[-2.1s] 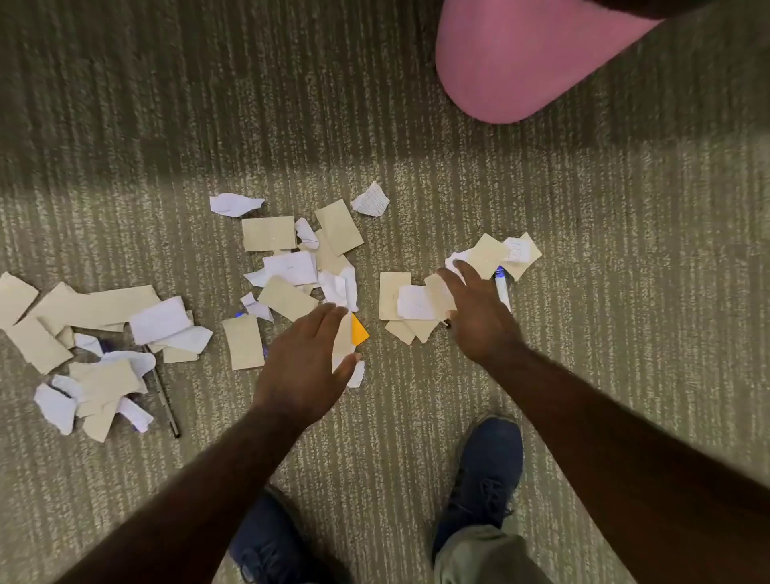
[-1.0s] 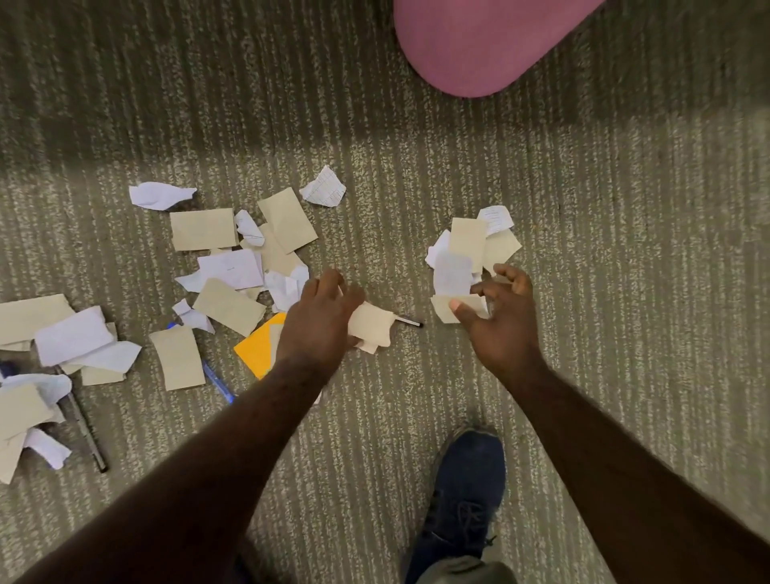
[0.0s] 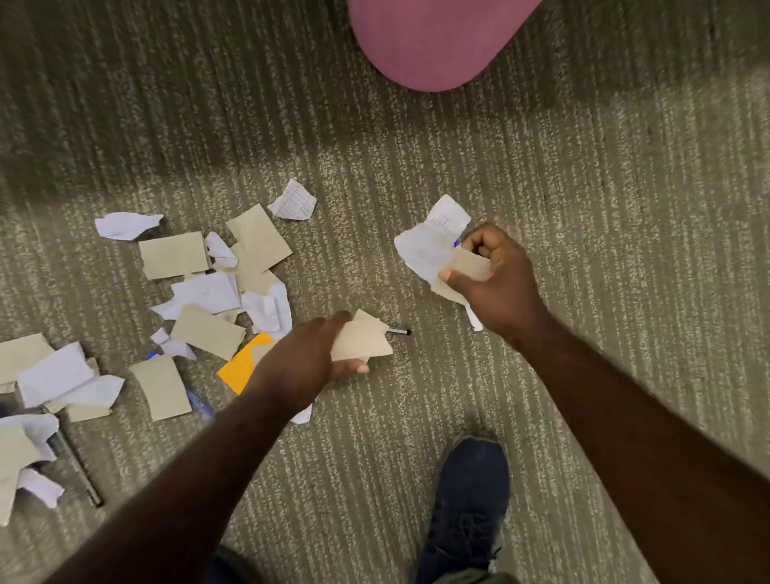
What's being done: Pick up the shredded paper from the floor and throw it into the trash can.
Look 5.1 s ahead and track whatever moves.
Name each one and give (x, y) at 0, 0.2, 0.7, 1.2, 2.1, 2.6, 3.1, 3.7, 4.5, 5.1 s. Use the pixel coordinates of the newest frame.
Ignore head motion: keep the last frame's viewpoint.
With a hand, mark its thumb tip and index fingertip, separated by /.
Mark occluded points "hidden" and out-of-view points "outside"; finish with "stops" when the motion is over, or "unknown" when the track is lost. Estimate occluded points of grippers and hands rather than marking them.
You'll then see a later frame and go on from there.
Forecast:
bunch of white and beige paper scraps: (440, 253) (443, 277) (440, 278) (416, 249) (466, 252) (469, 254) (359, 291) outside hidden hidden
bunch of beige paper scraps: (361, 337) (371, 338) (367, 339) (290, 299) (315, 236) (261, 269) (270, 246) outside hidden hidden
left hand: (367, 365)/(353, 312) (360, 360)/(364, 297) (356, 342)/(365, 317) (288, 300)/(284, 295) (306, 234)/(296, 235) (270, 282)/(230, 235) (269, 252)/(249, 226) outside unknown
right hand: (441, 279)/(461, 256) (445, 301)/(461, 266) (440, 303)/(449, 258) (416, 267)/(433, 234) (455, 269)/(467, 248) (445, 267)/(460, 264) (347, 305)/(365, 300) outside (475, 195)/(501, 120) (297, 377)/(301, 363)

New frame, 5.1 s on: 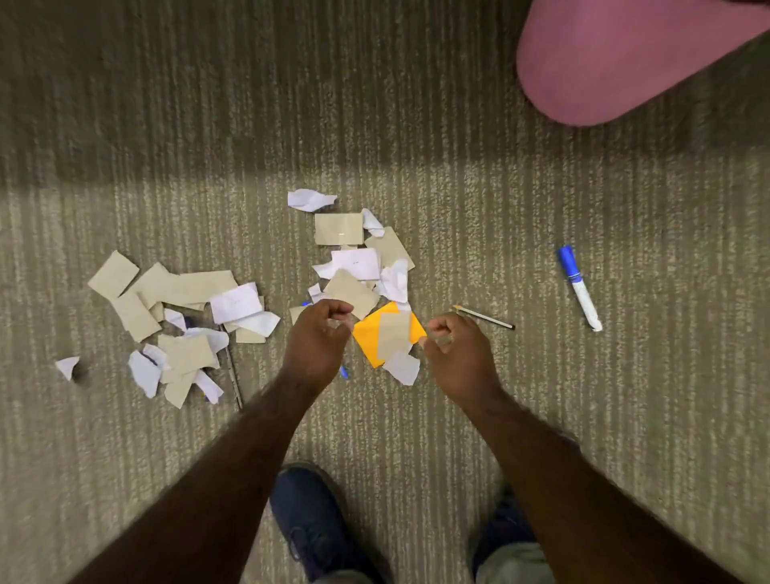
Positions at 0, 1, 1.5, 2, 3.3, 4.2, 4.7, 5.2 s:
bunch of white and beige paper scraps: (350, 283) (357, 289) (341, 283) (353, 273) (308, 349) (324, 306) (317, 305) (311, 229)
bunch of white and beige paper scraps: (397, 346) (391, 329) (387, 319) (388, 283) (369, 320) (374, 265) (330, 231) (389, 257)
left hand: (350, 323)/(353, 314) (355, 312)/(350, 276) (339, 290)/(333, 283) (352, 289)/(350, 268) (314, 360)/(293, 322) (320, 312)/(306, 285) (315, 309)/(306, 301) (307, 240)/(287, 199)
right hand: (426, 343)/(430, 332) (389, 343)/(398, 343) (392, 317)/(393, 310) (378, 286)/(389, 279) (379, 327)/(374, 316) (366, 269)/(374, 262) (335, 245)/(341, 233) (385, 261)/(391, 238)

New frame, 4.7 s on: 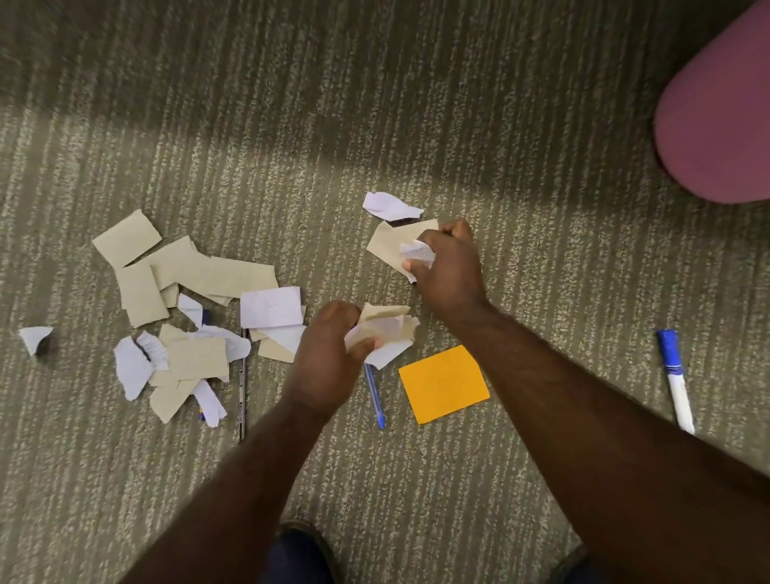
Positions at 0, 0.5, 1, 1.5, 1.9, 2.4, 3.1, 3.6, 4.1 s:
bunch of white and beige paper scraps: (384, 334) (395, 241) (403, 221) (434, 230) hidden hidden hidden hidden hidden
bunch of white and beige paper scraps: (405, 247) (484, 295) (499, 322) (718, 342) hidden hidden hidden hidden hidden
left hand: (374, 336)/(364, 324) (384, 251)/(372, 198) (396, 226)/(377, 205) (435, 231)/(418, 213) unknown
right hand: (411, 265)/(419, 251) (480, 300)/(495, 274) (500, 324)/(509, 305) (729, 315)/(737, 290) unknown

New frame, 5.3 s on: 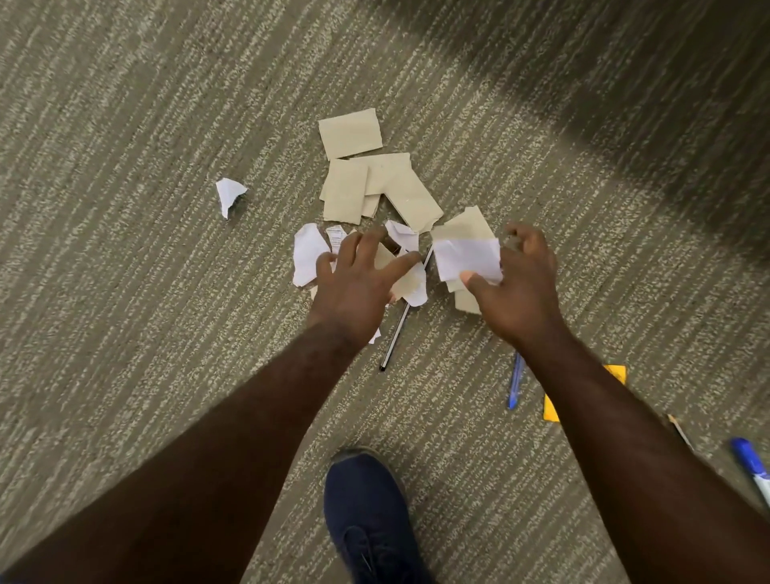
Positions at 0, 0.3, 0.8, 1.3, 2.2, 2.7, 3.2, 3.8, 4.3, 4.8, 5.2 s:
bunch of beige paper scraps: (367, 271) (358, 275) (342, 275) (345, 278) (310, 284) (313, 330) (275, 345) (261, 208) (250, 220) (361, 190) (350, 197)
bunch of white and beige paper scraps: (466, 256) (445, 230) (405, 268) (410, 262) (388, 193) (427, 250) (346, 309) (367, 298) (370, 274) (446, 213) (445, 203)
left hand: (376, 300)/(412, 249) (385, 288)/(396, 267) (329, 270)/(326, 258) (328, 286)/(350, 234) (306, 282)/(306, 243) (316, 342)/(332, 274) (286, 341)/(276, 322) (256, 203)/(229, 180) (245, 217)/(219, 196) (370, 190)/(329, 173) (354, 196)/(317, 196)
right hand: (468, 276)/(481, 261) (455, 243)/(467, 231) (419, 281)/(407, 217) (421, 272)/(431, 254) (401, 204)/(410, 185) (428, 265)/(441, 247) (356, 328)/(367, 287) (376, 313)/(387, 299) (381, 289)/(390, 278) (443, 226)/(457, 211) (443, 215)/(458, 180)

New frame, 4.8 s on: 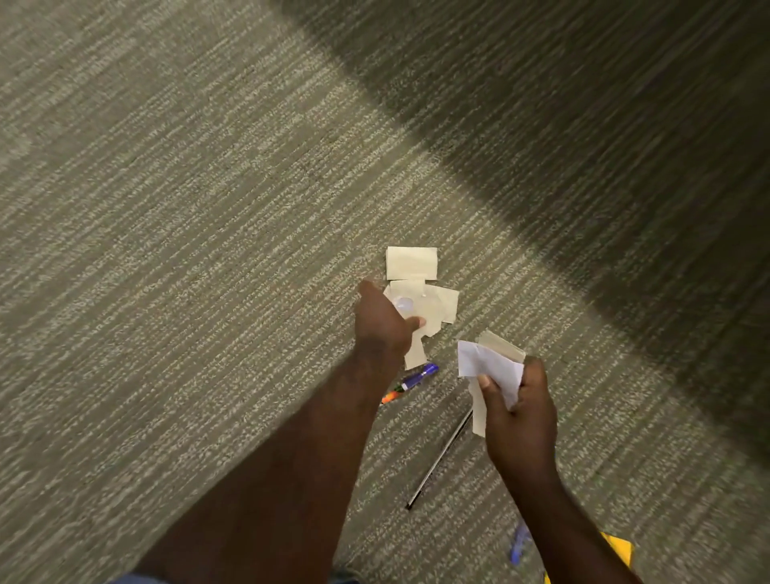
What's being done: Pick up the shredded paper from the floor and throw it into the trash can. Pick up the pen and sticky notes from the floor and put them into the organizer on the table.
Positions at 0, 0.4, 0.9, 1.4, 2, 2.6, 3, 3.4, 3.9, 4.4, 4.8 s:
bunch of beige paper scraps: (413, 317) (400, 317) (333, 335) (340, 355) outside hidden outside outside hidden hidden hidden
bunch of white and beige paper scraps: (491, 367) (489, 355) (410, 294) (412, 280) outside hidden outside outside hidden hidden hidden
left hand: (420, 318)/(387, 294) (404, 318)/(369, 307) (330, 344)/(316, 348) (341, 364)/(329, 366) outside/(733, 505) unknown
right hand: (484, 375)/(502, 370) (485, 364)/(504, 338) (424, 301)/(427, 291) (420, 287)/(429, 279) outside unknown

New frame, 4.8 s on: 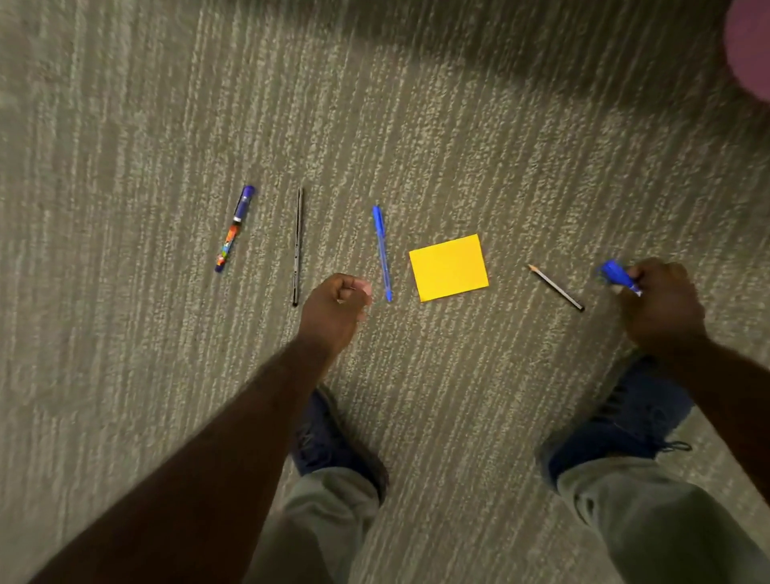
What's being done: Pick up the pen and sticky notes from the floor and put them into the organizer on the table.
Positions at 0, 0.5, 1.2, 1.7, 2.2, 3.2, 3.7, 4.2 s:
white marker with blue cap: (630, 283) (543, 247) (410, 243) hidden hidden hidden hidden hidden
blue ballpoint pen: (383, 253) (382, 231) (240, 211) outside hidden hidden hidden hidden
multicolored pen with purple cap: (235, 229) (235, 229) (248, 214) outside hidden hidden hidden hidden
left hand: (365, 292)/(367, 293) (377, 241)/(364, 236) (238, 222)/(229, 217) outside unknown
right hand: (623, 292)/(634, 279) (530, 246)/(542, 234) (405, 240)/(407, 228) unknown

